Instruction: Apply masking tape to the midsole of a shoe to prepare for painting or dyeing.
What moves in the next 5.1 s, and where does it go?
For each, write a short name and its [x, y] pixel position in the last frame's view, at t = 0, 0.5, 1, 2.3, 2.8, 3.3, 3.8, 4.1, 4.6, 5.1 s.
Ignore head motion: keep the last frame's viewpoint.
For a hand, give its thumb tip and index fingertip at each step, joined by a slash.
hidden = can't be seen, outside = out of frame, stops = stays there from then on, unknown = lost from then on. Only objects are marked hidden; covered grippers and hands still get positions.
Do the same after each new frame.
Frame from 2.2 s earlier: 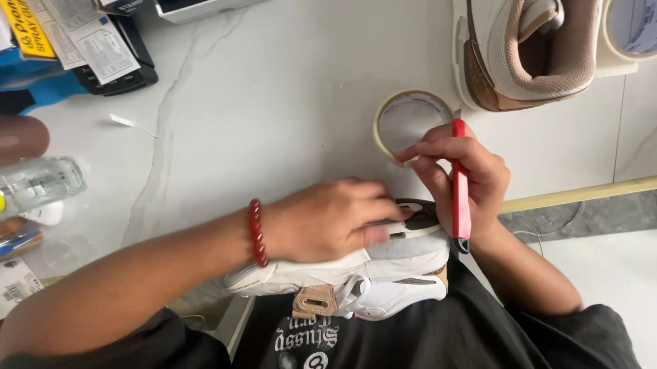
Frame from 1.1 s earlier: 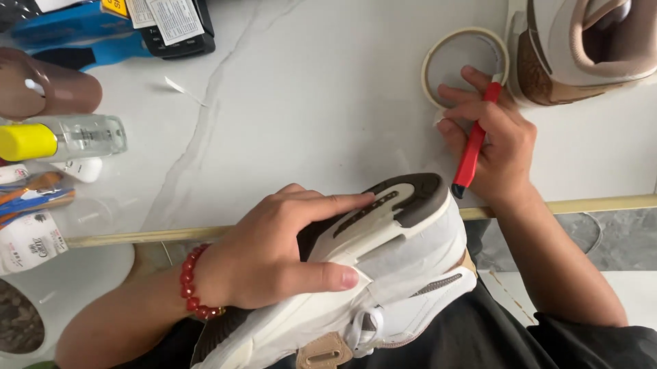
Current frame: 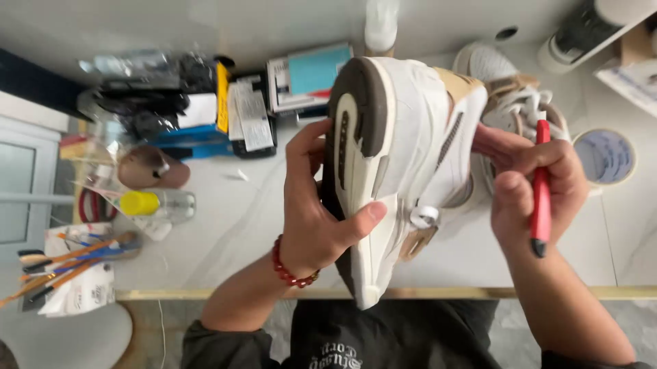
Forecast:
white and tan sneaker with masking tape: [395, 169] [291, 81] [187, 110] [212, 74] [212, 48] [222, 97] [228, 98] [216, 105] [218, 118] [213, 118]
red utility knife: [541, 184] [440, 189] [372, 212] [339, 220] stops
left hand: [380, 207]/[331, 126] [269, 150]/[164, 67] [103, 158]/[112, 77] [154, 173]/[131, 110] [225, 192]/[147, 104] [184, 204]/[101, 121] [152, 215]/[118, 140] [132, 236]/[54, 159] [172, 230]/[5, 193] [145, 245]/[5, 185]
right hand: [512, 177]/[520, 164] [376, 208]/[415, 129] [377, 215]/[361, 195] [401, 117]/[344, 116] [416, 130]/[354, 97] [406, 163]/[385, 109] [414, 162]/[400, 108] [413, 167]/[394, 104] [407, 174]/[391, 103] [397, 181]/[384, 104]

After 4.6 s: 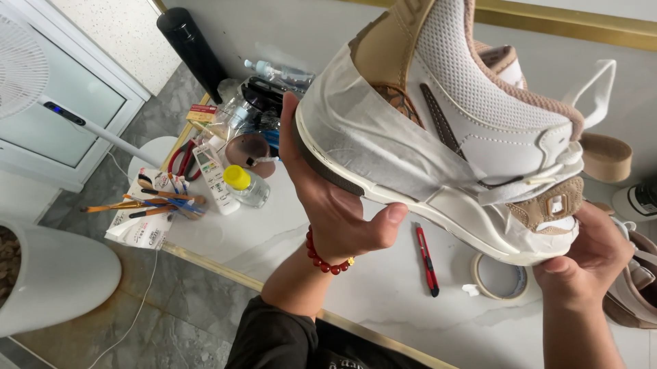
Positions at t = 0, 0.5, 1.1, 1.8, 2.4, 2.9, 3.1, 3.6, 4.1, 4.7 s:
white and tan sneaker with masking tape: [447, 138] [453, 138] [458, 136] [459, 139] [470, 136] [530, 139] [576, 170] [616, 225] [565, 204] [440, 222]
left hand: [400, 204]/[290, 106] [382, 204]/[293, 101] [373, 210]/[293, 106] [360, 202]/[293, 93] [378, 204]/[299, 92] [412, 170]/[366, 100] [445, 206]/[395, 132] [474, 274]/[419, 188] [427, 226]/[404, 139] [354, 267]/[366, 203]
right hand: [559, 269]/[561, 201] [557, 270]/[564, 201] [550, 274]/[560, 216] [546, 274]/[567, 215] [555, 275]/[565, 230] outside outside [600, 307]/outside [601, 303]/outside [575, 290]/[644, 242]

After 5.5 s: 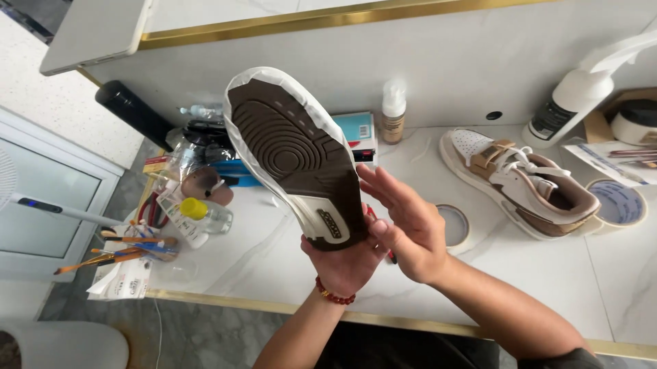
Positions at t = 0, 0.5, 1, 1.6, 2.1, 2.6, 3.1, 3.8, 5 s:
white and tan sneaker with masking tape: [296, 159] [306, 213] [335, 183] [348, 182] [362, 177] [371, 190] [367, 178] [375, 172] [375, 171]
left hand: [304, 237]/[353, 200] [308, 222]/[345, 185] [298, 263]/[258, 178] [298, 241]/[253, 170] [290, 254]/[245, 178] [253, 252]/[254, 203] [319, 256]/[227, 212] [314, 245]/[242, 216] [315, 253]/[236, 216]
right hand: [378, 227]/[381, 168] [341, 232]/[364, 207] [355, 211]/[360, 183] [360, 213]/[364, 197] [407, 217]/[464, 139] [410, 220]/[468, 151] [402, 213]/[468, 136] [417, 201]/[466, 142] [417, 209]/[491, 146]

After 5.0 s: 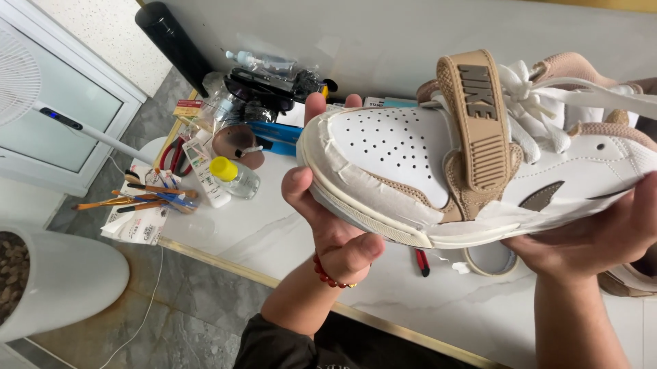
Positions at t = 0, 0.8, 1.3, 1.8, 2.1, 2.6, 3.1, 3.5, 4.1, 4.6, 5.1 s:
white and tan sneaker with masking tape: [477, 164] [454, 144] [474, 159] [457, 154] [460, 152] [443, 154] [440, 153] [438, 155] [415, 204] [364, 295] [358, 268]
left hand: [382, 244]/[302, 175] [369, 194]/[290, 124] [352, 202]/[290, 125] [371, 217]/[275, 140] [384, 225]/[271, 138] [410, 227]/[278, 153] [365, 193]/[295, 144] [341, 199]/[282, 131] [293, 221]/[314, 199] [347, 335]/[361, 266] [313, 366]/[328, 263]
right hand: [494, 218]/[648, 172] [476, 201]/[632, 142] [484, 214]/outside [517, 213]/outside [494, 215]/[616, 180] [469, 204]/[552, 157] [483, 215]/[540, 145] [479, 201]/[553, 154] [507, 226]/[541, 174] [397, 355]/[423, 221] [380, 337]/[379, 333]

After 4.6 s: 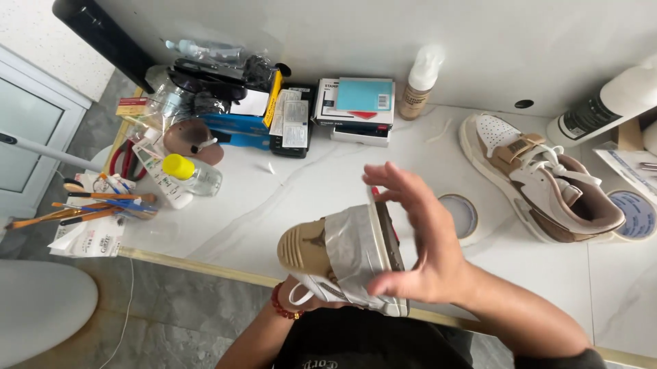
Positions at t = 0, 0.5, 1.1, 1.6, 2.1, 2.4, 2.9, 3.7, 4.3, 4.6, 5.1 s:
white and tan sneaker with masking tape: [344, 256] [337, 228] [349, 216] [349, 216] [336, 213] [346, 202] [353, 196] [350, 206] stops
narrow masking tape roll: [458, 217] [458, 217] [458, 217] [458, 217] [458, 217] [440, 181] [406, 253] [412, 251] [387, 302] [394, 311] [387, 321]
left hand: [331, 295]/[339, 230] [301, 324]/[304, 223] [352, 275]/[355, 249] [355, 275]/[343, 249] [338, 271]/[344, 260] [364, 270]/[365, 256] [373, 279]/[371, 265] [407, 271]/[402, 254] [386, 302]/[387, 284] [386, 295]/[385, 276] [383, 289]/[377, 280]
right hand: [374, 291]/[387, 169] [362, 289]/[358, 282] [364, 258]/[353, 276] [406, 217]/[410, 206] [440, 220]/[442, 206] [434, 208]/[432, 198] [442, 269]/[435, 261] [407, 289]/[419, 269] [388, 314]/[398, 315] [389, 318]/[391, 313] [390, 327]/[394, 327]

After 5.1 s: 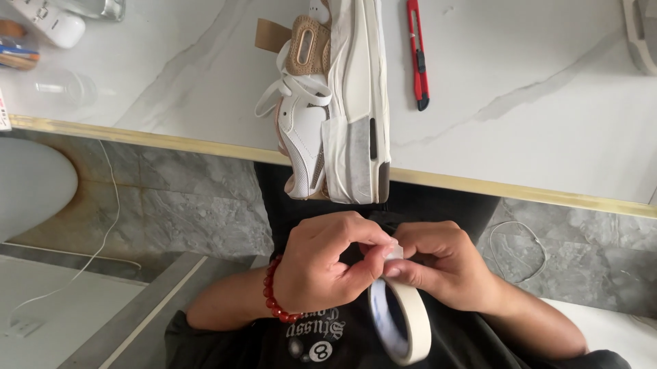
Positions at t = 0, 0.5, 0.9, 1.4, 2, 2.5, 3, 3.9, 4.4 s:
narrow masking tape roll: [399, 320] [402, 252] [389, 201] [379, 187] [377, 180] [371, 176] [362, 172] [350, 170] [341, 166]
left hand: [389, 245]/[381, 236] [395, 211]/[392, 173] [390, 146]/[391, 119] [387, 150]/[401, 111] [387, 122]/[388, 112] [379, 142]/[384, 121] [374, 132]/[371, 117] [376, 131]/[369, 115] [376, 136]/[365, 115]
right hand: [393, 270]/[398, 266] [398, 228]/[394, 231] [393, 193]/[394, 204] [394, 188]/[391, 199] [387, 188]/[390, 205] [388, 186]/[390, 200] [388, 191]/[389, 196] [385, 188]/[393, 203] [383, 188]/[391, 200]

